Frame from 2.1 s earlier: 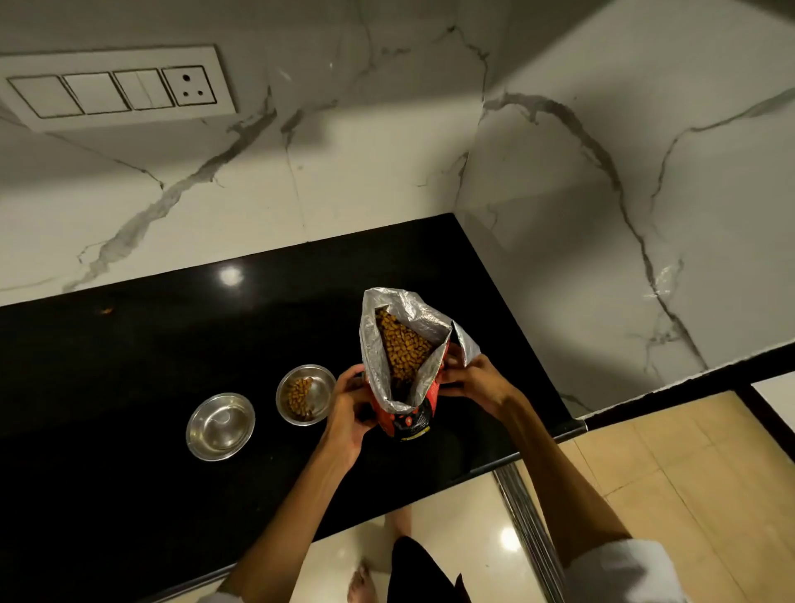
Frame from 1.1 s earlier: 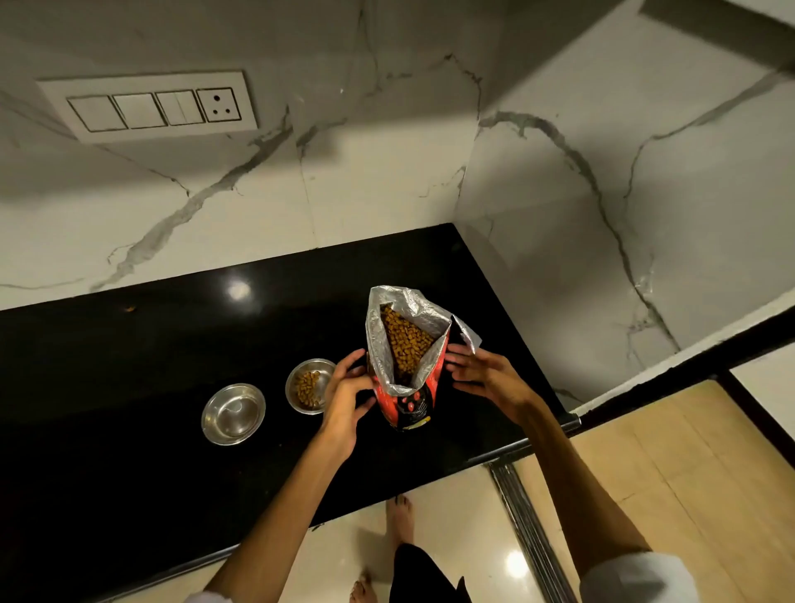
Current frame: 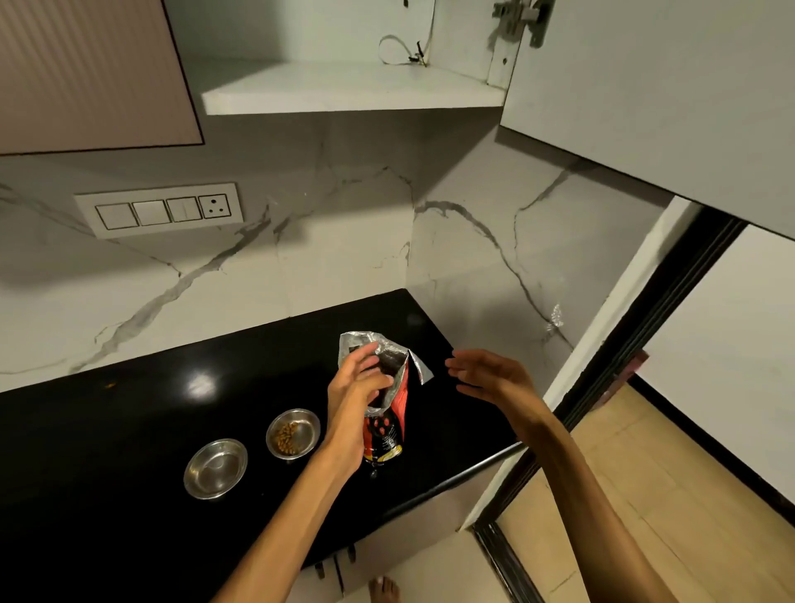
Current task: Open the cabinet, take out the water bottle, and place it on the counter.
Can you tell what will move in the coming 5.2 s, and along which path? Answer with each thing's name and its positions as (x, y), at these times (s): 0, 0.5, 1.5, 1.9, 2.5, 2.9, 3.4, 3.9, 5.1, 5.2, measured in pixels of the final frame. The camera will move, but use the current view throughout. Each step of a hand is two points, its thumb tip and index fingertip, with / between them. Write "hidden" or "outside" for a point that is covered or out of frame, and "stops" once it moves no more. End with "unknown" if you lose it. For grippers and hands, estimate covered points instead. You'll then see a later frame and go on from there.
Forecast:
brown ribbed cabinet door: (665, 99) (665, 99) (665, 99) (665, 99) outside outside outside outside outside outside
left hand: (396, 380)/(384, 345) (504, 337)/(500, 298) outside outside outside outside (679, 245)/(684, 190) (492, 214)/(508, 189) (228, 160)/(250, 153) (220, 165)/(246, 152)
right hand: (459, 368)/(453, 353) (539, 338)/(535, 314) outside outside outside outside (762, 269)/outside (545, 245)/(578, 174) (260, 156)/(267, 97) (250, 147)/(254, 94)

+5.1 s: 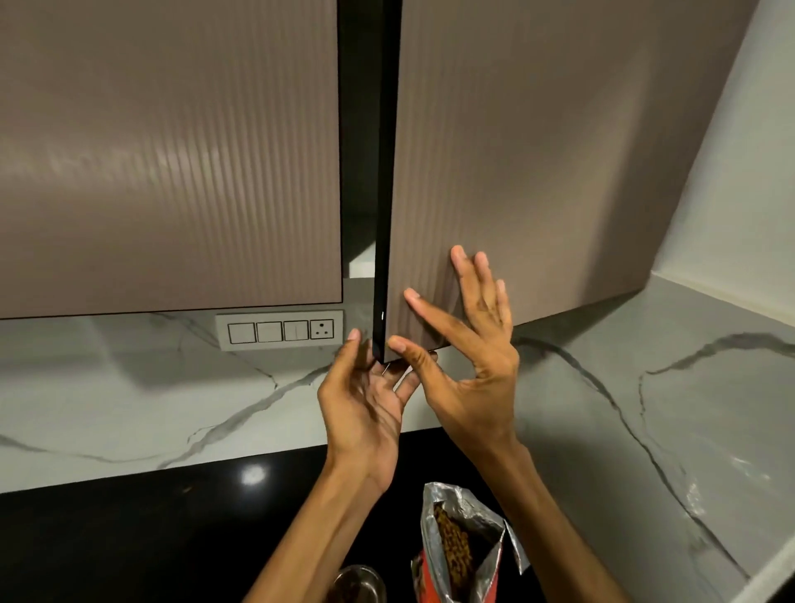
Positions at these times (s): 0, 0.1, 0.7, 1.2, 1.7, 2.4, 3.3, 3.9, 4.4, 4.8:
brown ribbed cabinet door: (547, 155) (528, 160) (490, 147) (492, 141) (514, 145) stops
brown ribbed cabinet door: (171, 155) (171, 155) (171, 155) (171, 155) (171, 155) (132, 152) (60, 139) outside outside outside
left hand: (367, 331)/(392, 333) (356, 331)/(384, 325) (347, 323)/(365, 303) (351, 314)/(357, 300) (334, 309)/(345, 308) (288, 287)/(280, 284) (283, 353)/(281, 347) (137, 511)/(146, 489) outside unknown
right hand: (400, 334)/(416, 286) (390, 322)/(402, 280) (363, 291)/(373, 255) (362, 285)/(370, 252) (378, 282)/(385, 256) (347, 293)/(356, 264) (313, 353)/(329, 307) (183, 510)/(191, 453) unknown

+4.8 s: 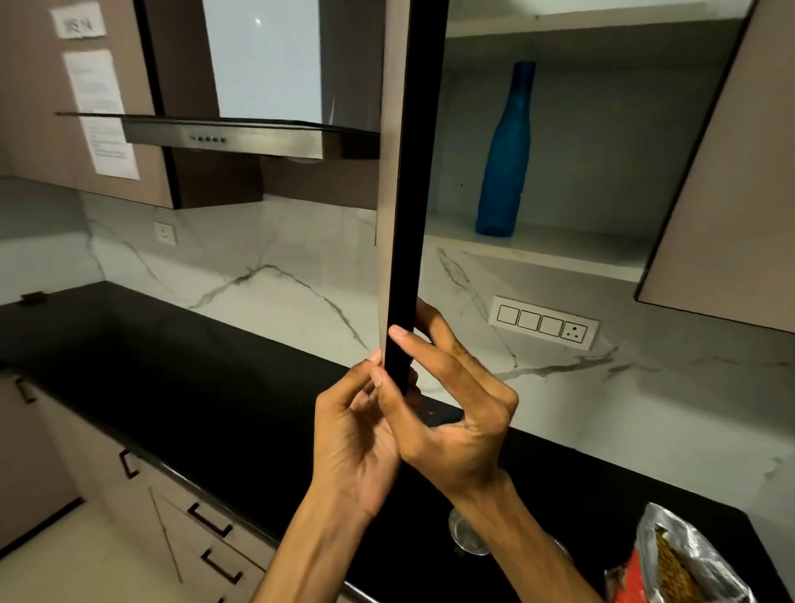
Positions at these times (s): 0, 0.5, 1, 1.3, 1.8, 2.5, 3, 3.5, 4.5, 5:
brown ribbed cabinet door: (410, 174) (332, 159) (293, 148) (286, 144) (282, 142) (242, 161) stops
left hand: (389, 363)/(393, 374) (287, 355)/(313, 341) (180, 338)/(236, 335) (151, 334)/(215, 324) (143, 338)/(196, 323) (283, 316)/(294, 318) (391, 277)/(417, 279) (468, 224)/(489, 232) (517, 201)/(485, 182) (517, 200)/(486, 183)
right hand: (385, 365)/(408, 325) (281, 370)/(310, 304) (189, 358)/(206, 295) (164, 354)/(177, 293) (152, 345)/(158, 291) (270, 316)/(283, 277) (384, 276)/(396, 246) (478, 205)/(495, 183) (494, 159)/(522, 146) (495, 159)/(521, 145)

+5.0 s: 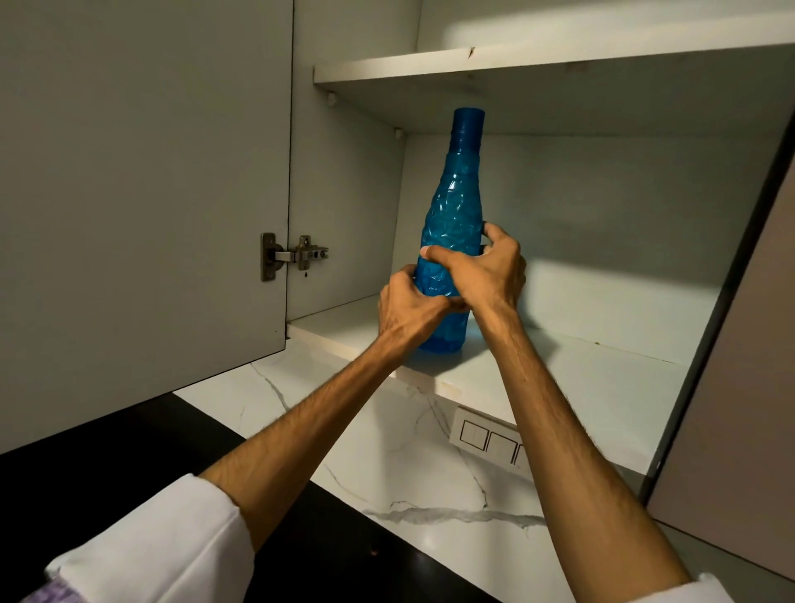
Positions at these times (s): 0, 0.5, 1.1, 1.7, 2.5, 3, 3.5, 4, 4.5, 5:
blue plastic water bottle: (453, 234) (408, 235) (206, 382) outside outside outside outside outside outside outside
left hand: (462, 299)/(425, 270) (429, 319)/(394, 281) (305, 476)/(274, 392) outside outside outside outside outside outside outside
right hand: (423, 243)/(467, 224) (383, 249)/(439, 223) (226, 387)/(339, 330) outside/(254, 568) outside outside outside outside outside outside

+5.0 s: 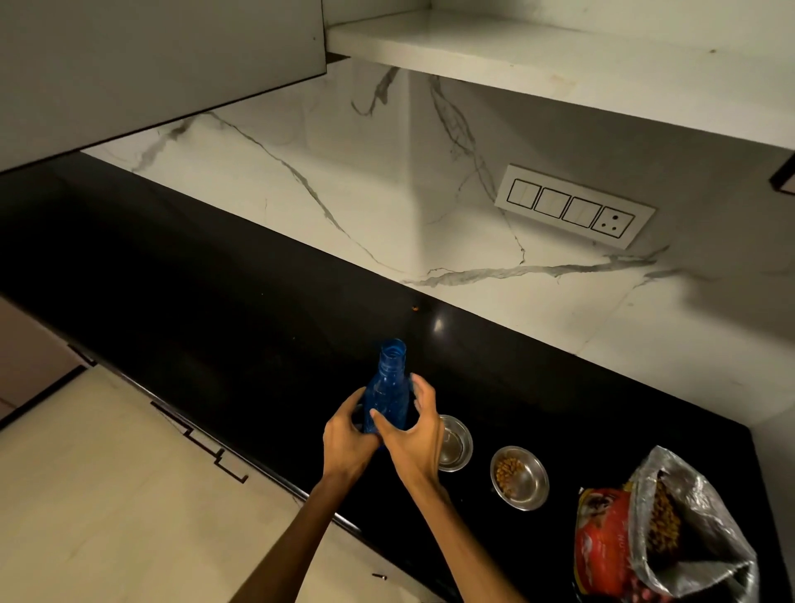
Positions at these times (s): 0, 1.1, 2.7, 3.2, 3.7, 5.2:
brown ribbed cabinet door: (152, 62) (152, 62) outside outside outside outside
left hand: (387, 427)/(369, 389) (247, 364)/(213, 320) unknown
right hand: (372, 416)/(409, 376) (213, 362)/(246, 313) unknown

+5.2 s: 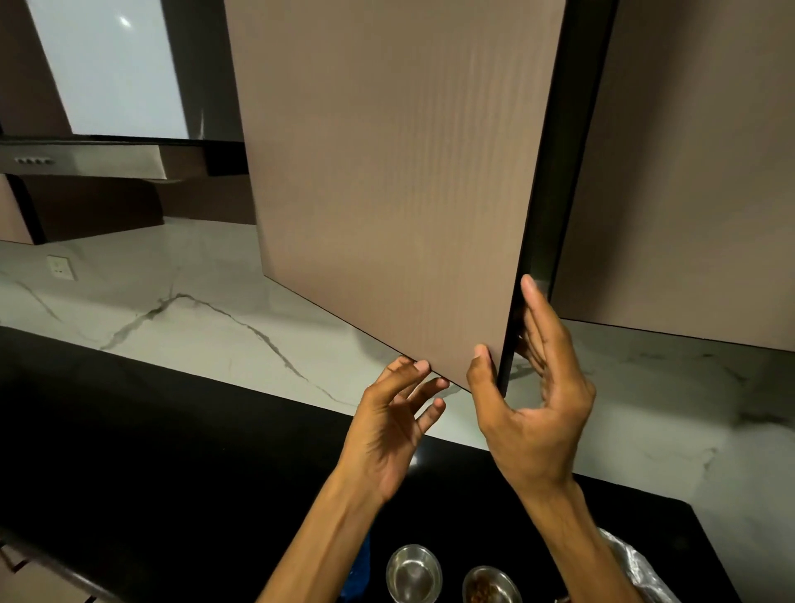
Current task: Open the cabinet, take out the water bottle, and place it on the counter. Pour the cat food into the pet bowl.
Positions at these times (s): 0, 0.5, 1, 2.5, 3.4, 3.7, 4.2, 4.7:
brown ribbed cabinet door: (391, 174) (422, 168) (424, 165) (430, 176) (461, 244) (461, 244) (461, 244) hidden
left hand: (434, 369)/(428, 359) (470, 337)/(485, 336) (484, 320)/(501, 319) (496, 308)/(508, 306) (555, 400)/(563, 402) (567, 453)/(573, 453) (575, 533)/(577, 527) outside/(572, 574)
right hand: (479, 349)/(536, 285) (516, 331)/(561, 287) (529, 323)/(570, 291) (535, 299)/(571, 284) (589, 408)/(606, 387) (606, 463)/(620, 442) (642, 551)/(645, 529) outside

